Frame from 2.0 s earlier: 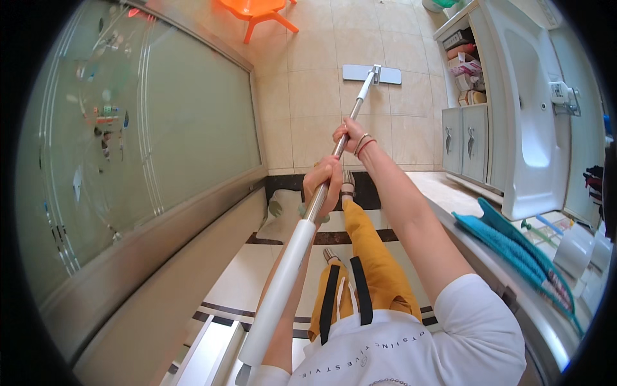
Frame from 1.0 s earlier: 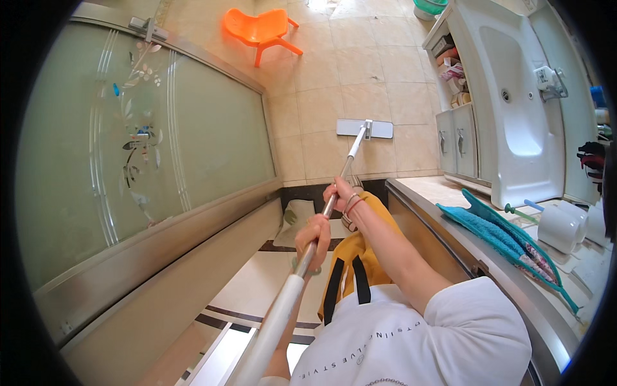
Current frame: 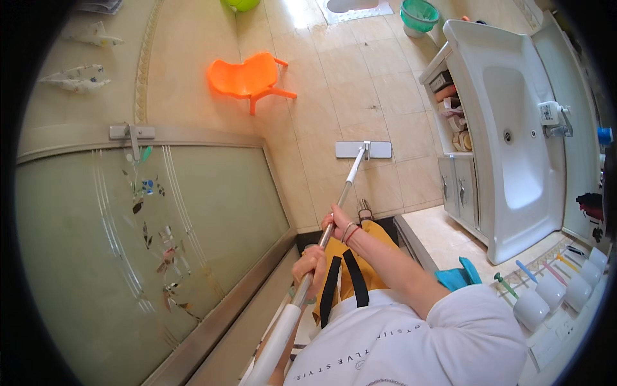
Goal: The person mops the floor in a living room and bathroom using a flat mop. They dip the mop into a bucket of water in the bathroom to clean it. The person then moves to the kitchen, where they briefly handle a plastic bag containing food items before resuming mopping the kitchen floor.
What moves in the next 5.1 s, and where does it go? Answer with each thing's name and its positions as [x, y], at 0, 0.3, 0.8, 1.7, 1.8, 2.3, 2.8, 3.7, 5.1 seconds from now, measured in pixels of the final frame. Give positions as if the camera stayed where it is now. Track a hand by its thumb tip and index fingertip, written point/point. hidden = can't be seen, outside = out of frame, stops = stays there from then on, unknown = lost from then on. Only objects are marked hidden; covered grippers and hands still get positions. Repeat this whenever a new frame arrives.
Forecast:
flat mop with a silver and white handle: [327, 234] [319, 190] [309, 116] [309, 64] [308, 43] [323, 14] [372, 55] outside outside
left hand: [320, 256]/[316, 270] [308, 206]/[305, 220] [298, 117]/[291, 130] [296, 47]/[297, 56] [295, 24]/[296, 33] outside [370, 17]/[363, 17] outside outside
right hand: [329, 206]/[331, 214] [324, 168]/[325, 174] [321, 102]/[316, 107] [319, 64]/[316, 66] [319, 47]/[315, 50] [331, 32]/[332, 28] [376, 87]/[377, 86] [320, 12]/[322, 15] [367, 17]/[368, 17]

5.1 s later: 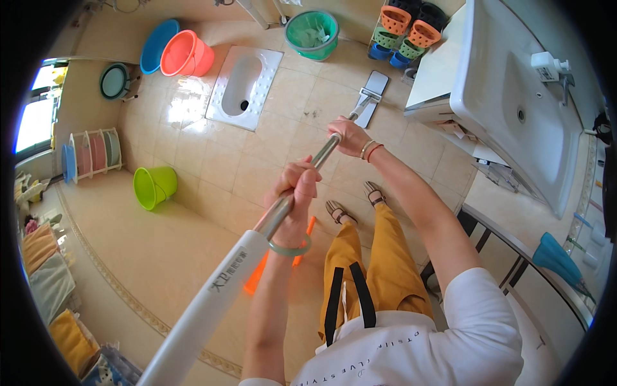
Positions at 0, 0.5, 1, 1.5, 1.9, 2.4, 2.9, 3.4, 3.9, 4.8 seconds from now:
flat mop with a silver and white handle: [327, 150] [281, 201] [337, 216] [457, 214] [469, 207] [357, 224] [434, 228] [493, 232] [481, 253] [424, 304]
left hand: [308, 174]/[309, 192] [241, 244]/[250, 257] [314, 256]/[318, 275] [473, 232]/[466, 239] [484, 225]/[478, 229] [361, 267]/[350, 283] [454, 268]/[442, 277] [507, 257]/[505, 258] [499, 275]/[487, 281] [432, 319]/[427, 322]
right hand: [332, 137]/[334, 137] [292, 188]/[295, 188] [331, 197]/[338, 199] [441, 204]/[443, 204] [456, 190]/[459, 195] [341, 201]/[343, 202] [414, 206]/[415, 207] [479, 210]/[482, 216] [466, 233]/[466, 234] [416, 287]/[415, 292]

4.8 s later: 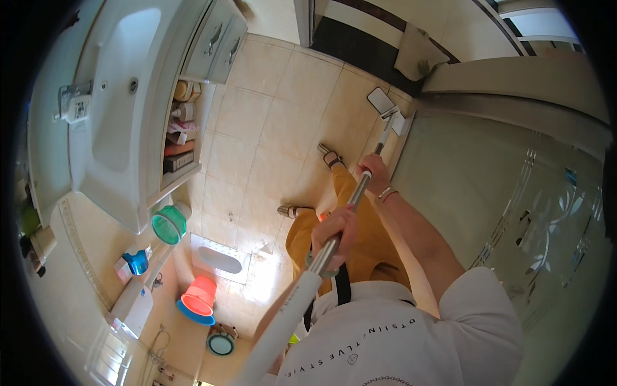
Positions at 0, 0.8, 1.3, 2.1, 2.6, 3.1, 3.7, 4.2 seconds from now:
flat mop with a silver and white handle: [361, 187] [222, 296] [281, 243] [210, 315] [249, 260] [224, 296] [225, 305] [252, 251]
left hand: [352, 220]/[347, 234] [216, 339]/[219, 345] [269, 290]/[269, 294] [204, 348]/[207, 355] [236, 302]/[237, 306] [214, 333]/[215, 340] [220, 343]/[221, 348] [234, 291]/[237, 296]
right hand: [358, 168]/[365, 171] [230, 277]/[234, 273] [288, 210]/[294, 210] [217, 295]/[219, 294] [263, 227]/[264, 229] [233, 267]/[236, 269] [233, 279]/[235, 279] [266, 215]/[267, 218]

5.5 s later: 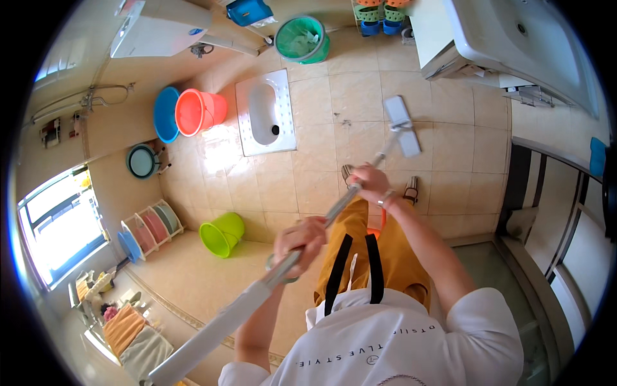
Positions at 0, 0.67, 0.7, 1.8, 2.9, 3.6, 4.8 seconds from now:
flat mop with a silver and white handle: [347, 198] [354, 185] [343, 184] [474, 216] [310, 169] [296, 161] [239, 178]
left hand: [321, 239]/[317, 248] [331, 215]/[326, 225] [315, 217]/[310, 228] [490, 237]/[484, 243] [279, 200]/[260, 205] [282, 212]/[269, 209] [196, 197]/[186, 196]
right hand: [355, 181]/[356, 182] [360, 169]/[363, 174] [347, 168]/[350, 173] [464, 205]/[463, 204] [315, 148]/[319, 157] [294, 135]/[304, 143] [260, 162]/[263, 171]

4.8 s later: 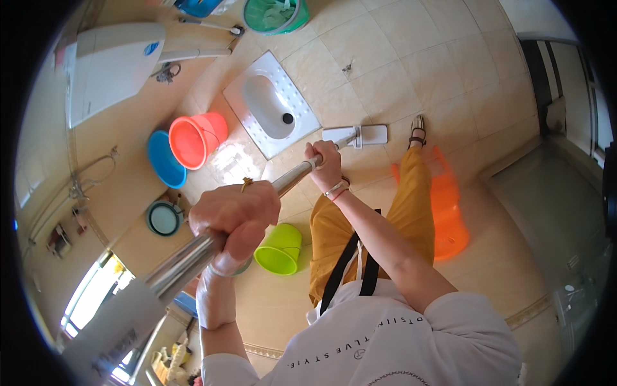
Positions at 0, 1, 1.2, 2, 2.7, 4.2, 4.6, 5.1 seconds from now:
flat mop with a silver and white handle: [301, 171] [303, 180] [297, 191] [288, 218] [204, 282] [162, 259] [148, 233] [138, 219]
left hand: [265, 232]/[239, 236] [269, 266]/[250, 275] [266, 244]/[270, 249] [241, 278]/[257, 287] [230, 343]/[238, 339] [151, 282]/[154, 284] [133, 254]/[140, 256] [115, 237]/[121, 245]
right hand: [306, 145]/[315, 154] [306, 145]/[316, 155] [305, 164]/[307, 157] [309, 166]/[310, 169] [194, 247]/[198, 250] [169, 232]/[171, 234] [156, 212]/[160, 213] [153, 194]/[155, 195]

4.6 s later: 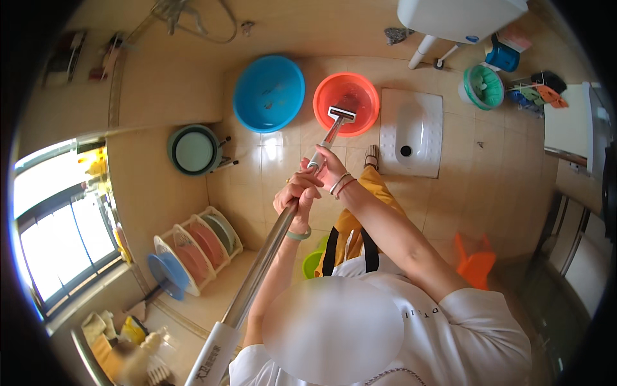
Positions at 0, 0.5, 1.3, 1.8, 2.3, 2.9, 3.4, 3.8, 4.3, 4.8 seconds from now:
flat mop with a silver and white handle: [314, 168] [314, 135] [307, 118] [322, 113] [294, 122] [322, 113] [295, 119] [316, 111] [296, 122] [311, 109]
left hand: [311, 186]/[309, 198] [312, 126]/[302, 152] [287, 106]/[280, 127] [288, 109]/[276, 126] [286, 110]/[274, 126] [291, 115]/[276, 128] [284, 107]/[272, 124] [282, 106]/[269, 122] [284, 117]/[270, 128] [283, 99]/[270, 111]
right hand: [318, 147]/[313, 152] [317, 121]/[317, 125] [317, 112]/[317, 115] [336, 108]/[338, 112] [312, 112]/[308, 117] [334, 109]/[334, 114] [311, 111]/[307, 115] [326, 111]/[327, 115] [313, 113]/[310, 119] [321, 111]/[321, 114]

